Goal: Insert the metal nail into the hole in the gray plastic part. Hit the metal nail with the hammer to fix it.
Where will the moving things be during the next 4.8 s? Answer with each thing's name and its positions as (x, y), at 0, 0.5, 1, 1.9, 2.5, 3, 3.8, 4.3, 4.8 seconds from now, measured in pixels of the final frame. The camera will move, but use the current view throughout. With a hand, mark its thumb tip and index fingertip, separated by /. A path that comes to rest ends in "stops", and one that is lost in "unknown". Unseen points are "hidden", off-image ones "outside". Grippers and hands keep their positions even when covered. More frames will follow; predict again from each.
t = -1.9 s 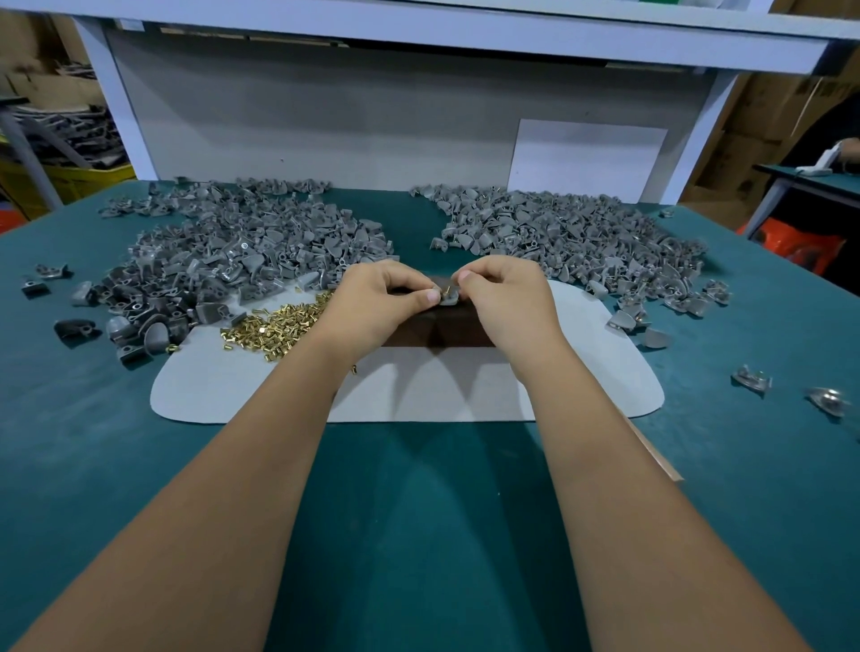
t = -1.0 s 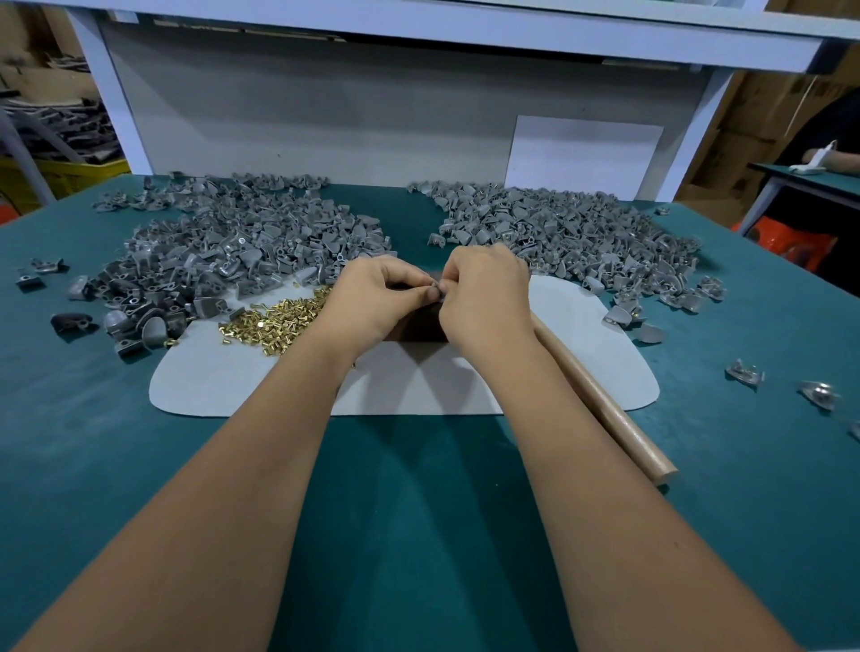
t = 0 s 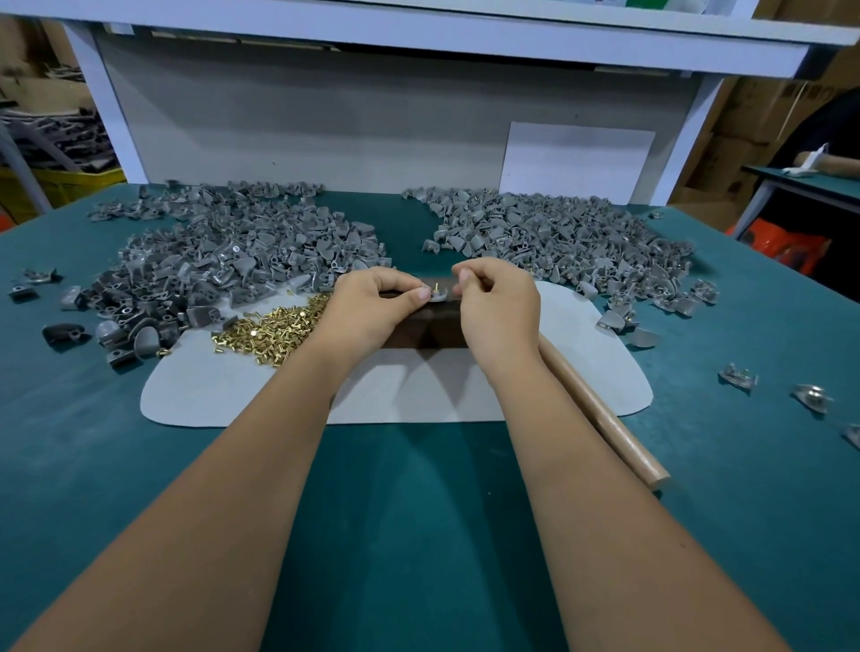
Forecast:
wooden-handled hammer: (574, 384) (574, 384) (574, 384) (574, 384) (576, 345) (598, 338) (614, 312) (602, 314) (604, 307)
right hand: (466, 269)/(449, 268) (460, 274)/(446, 269) (436, 280)/(438, 289) (517, 278)/(502, 270) (533, 325)/(554, 317) (539, 301)/(527, 255) (535, 277)/(519, 227) (537, 285)/(514, 227) (540, 278)/(523, 220)

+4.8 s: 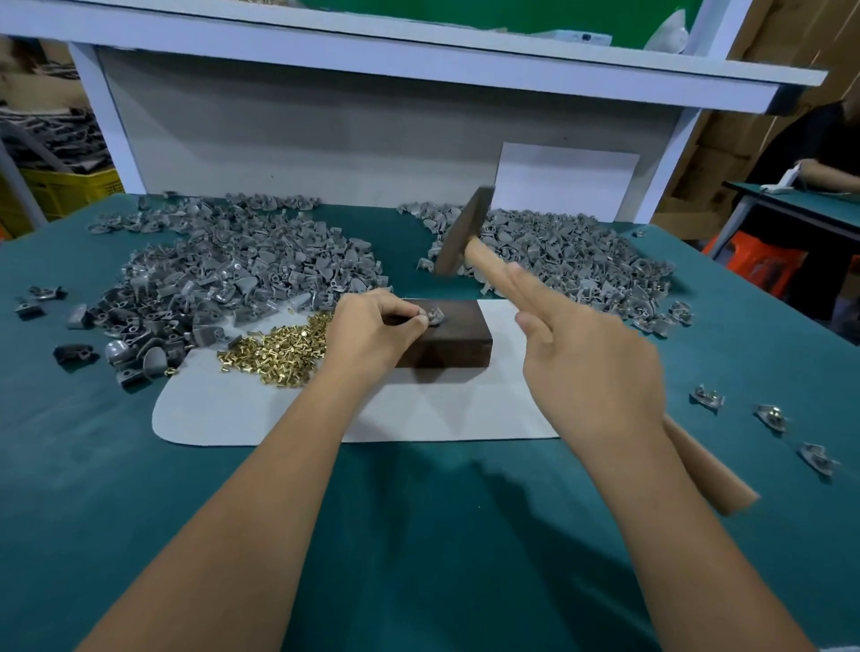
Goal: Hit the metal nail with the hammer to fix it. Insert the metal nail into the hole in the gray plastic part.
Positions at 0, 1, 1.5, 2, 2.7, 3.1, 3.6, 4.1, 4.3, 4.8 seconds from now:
wooden-handled hammer: (583, 352) (573, 363) (561, 292) (547, 374) (547, 397) stops
gray plastic part: (434, 316) (435, 317) (433, 316) (429, 314) (542, 296) hidden hidden hidden hidden hidden
left hand: (425, 315)/(426, 313) (427, 314)/(428, 314) (421, 314)/(426, 314) (417, 311)/(425, 311) (430, 293)/(438, 263) (298, 260)/(300, 244) (256, 286)/(207, 221) (220, 330)/(238, 305) (236, 317)/(240, 304) (255, 278)/(262, 266)
right hand: (529, 312)/(514, 259) (528, 317)/(515, 269) (537, 277)/(535, 232) (527, 360)/(523, 357) (545, 297)/(541, 284) (555, 295)/(567, 264) (339, 361)/(334, 350) (325, 356)/(317, 352) (292, 369)/(292, 350) (293, 368)/(300, 361)

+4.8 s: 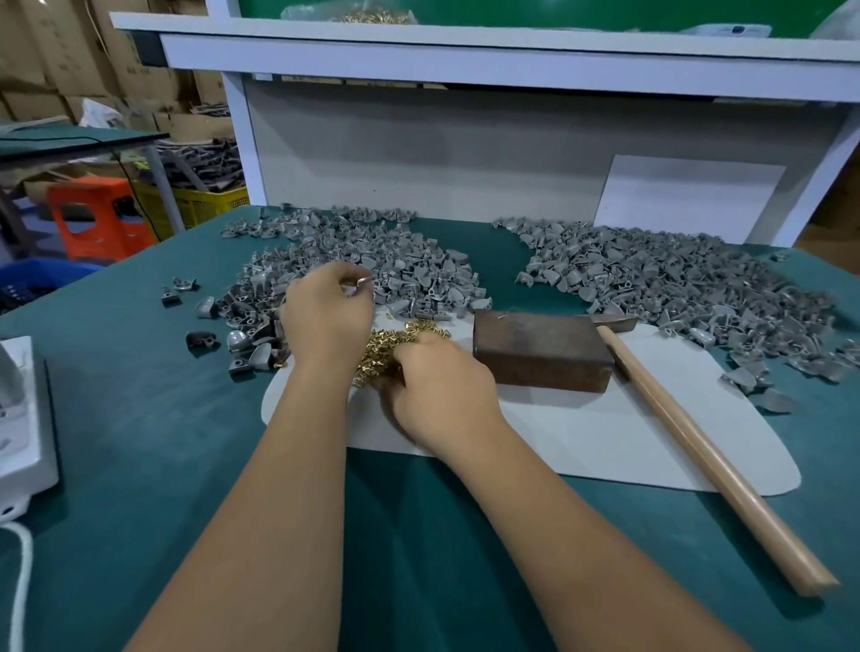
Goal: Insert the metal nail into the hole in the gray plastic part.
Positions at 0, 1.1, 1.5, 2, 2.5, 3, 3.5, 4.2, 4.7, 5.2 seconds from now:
gray plastic part: (363, 282) (488, 290) (531, 313) (528, 323) (530, 328) (533, 331) (532, 328) (529, 326) (527, 325) (539, 331)
small brass nail: hidden (542, 298) (541, 301) (537, 309) (544, 319) (538, 326) hidden hidden hidden hidden
left hand: (362, 279)/(368, 269) (475, 284)/(484, 274) (517, 314)/(532, 296) (512, 321)/(525, 304) (511, 326)/(523, 311) (519, 330)/(530, 326) stops
right hand: (392, 372)/(399, 366) (545, 300)/(539, 299) (546, 304)/(542, 301) (544, 315)/(541, 313) (552, 321)/(544, 319) (547, 325)/(533, 323) (545, 324)/(531, 326) (539, 323)/(557, 321) (540, 320)/(538, 322) (570, 311)/(550, 310)

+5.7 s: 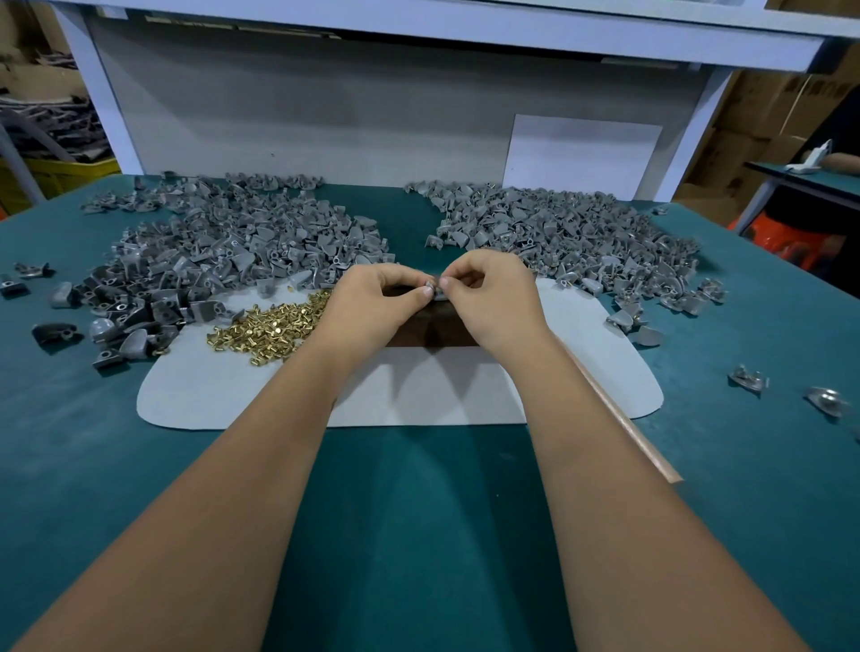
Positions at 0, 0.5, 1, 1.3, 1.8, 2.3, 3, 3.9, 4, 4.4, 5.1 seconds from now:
wooden-handled hammer: (586, 384) (586, 384) (586, 384) (586, 384) (586, 384) (586, 384) (586, 384) (586, 384) (586, 384) (586, 384) (574, 366)
right hand: (444, 278)/(439, 283) (440, 278)/(438, 286) (440, 277)/(441, 288) (444, 278)/(443, 284) (483, 244)/(450, 268) (474, 248)/(449, 268) (439, 279)/(439, 289) (444, 283)/(439, 291) (443, 282)/(438, 290) (547, 261)/(528, 257) (530, 318)/(541, 319)

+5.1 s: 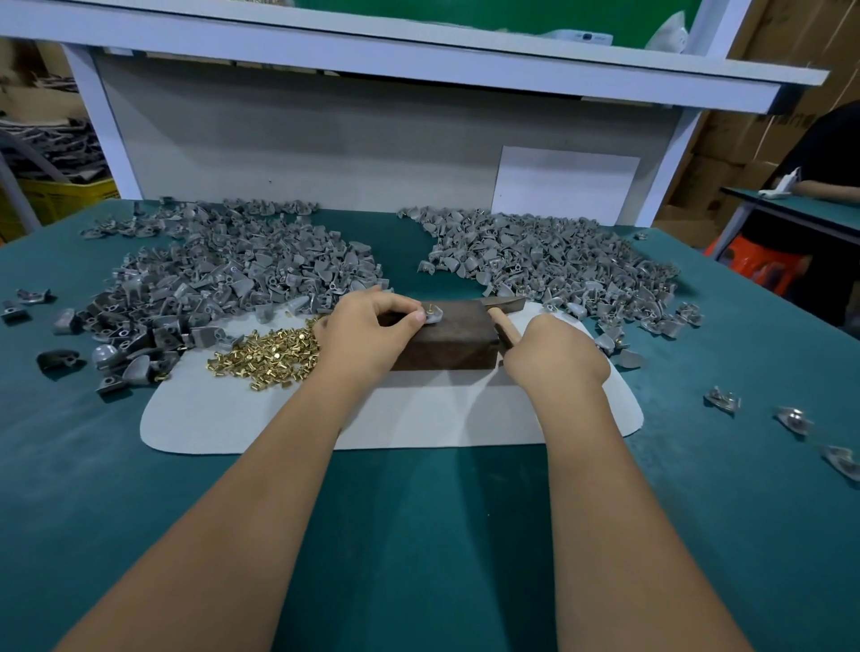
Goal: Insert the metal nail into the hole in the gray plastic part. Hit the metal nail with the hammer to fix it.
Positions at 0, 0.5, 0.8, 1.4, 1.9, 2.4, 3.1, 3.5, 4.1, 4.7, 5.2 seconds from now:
wooden-handled hammer: (559, 390) (604, 365) (602, 354) (597, 357) (588, 371) (593, 370) (599, 354) (592, 360) (568, 304) (568, 377) (567, 394)
gray plastic part: (431, 313) (433, 315) (434, 317) (434, 315) (431, 317) (431, 316) (434, 313) (432, 313) (432, 312) (425, 313) (454, 310)
left hand: (425, 308)/(429, 310) (426, 310)/(427, 314) (429, 310)/(430, 312) (428, 312)/(431, 314) (427, 308)/(427, 312) (427, 309)/(428, 311) (429, 309)/(430, 318) (428, 311)/(427, 319) (429, 308)/(429, 308) (419, 309)/(426, 308) (449, 304)/(457, 295)
right hand: (519, 341)/(529, 343) (565, 324)/(568, 316) (544, 304)/(543, 286) (529, 313)/(506, 256) (524, 329)/(501, 268) (530, 329)/(503, 266) (546, 325)/(524, 256) (527, 323)/(502, 257) (545, 275)/(540, 245) (530, 342)/(529, 347) (454, 316)/(447, 287)

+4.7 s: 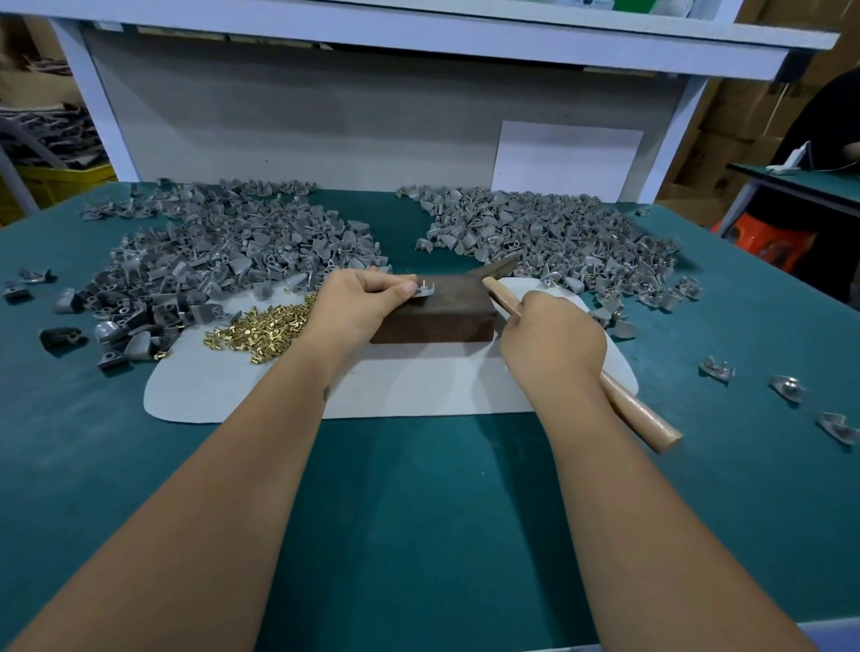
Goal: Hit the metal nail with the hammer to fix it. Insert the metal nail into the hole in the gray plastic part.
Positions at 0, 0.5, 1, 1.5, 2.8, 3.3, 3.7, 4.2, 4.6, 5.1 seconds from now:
wooden-handled hammer: (562, 347) (562, 364) stops
gray plastic part: (422, 288) (450, 283) hidden hidden hidden hidden hidden hidden hidden hidden
gray plastic part: hidden hidden hidden hidden hidden hidden hidden (408, 277) (383, 271) (411, 279)
left hand: (415, 284)/(423, 282) (445, 277)/(452, 267) (413, 257)/(429, 258) (322, 235)/(340, 225) (266, 295)/(291, 281) (295, 287)/(302, 266) (289, 282)/(300, 278) (401, 276)/(412, 272) (368, 268)/(380, 263) (405, 290)/(417, 277)
right hand: (526, 316)/(525, 321) (450, 289)/(442, 260) (542, 268)/(557, 226) (373, 312)/(362, 271) (329, 350)/(326, 356) (347, 330)/(344, 330) (357, 315)/(345, 310) (507, 268)/(498, 277) (466, 274)/(462, 289) (446, 277)/(435, 269)

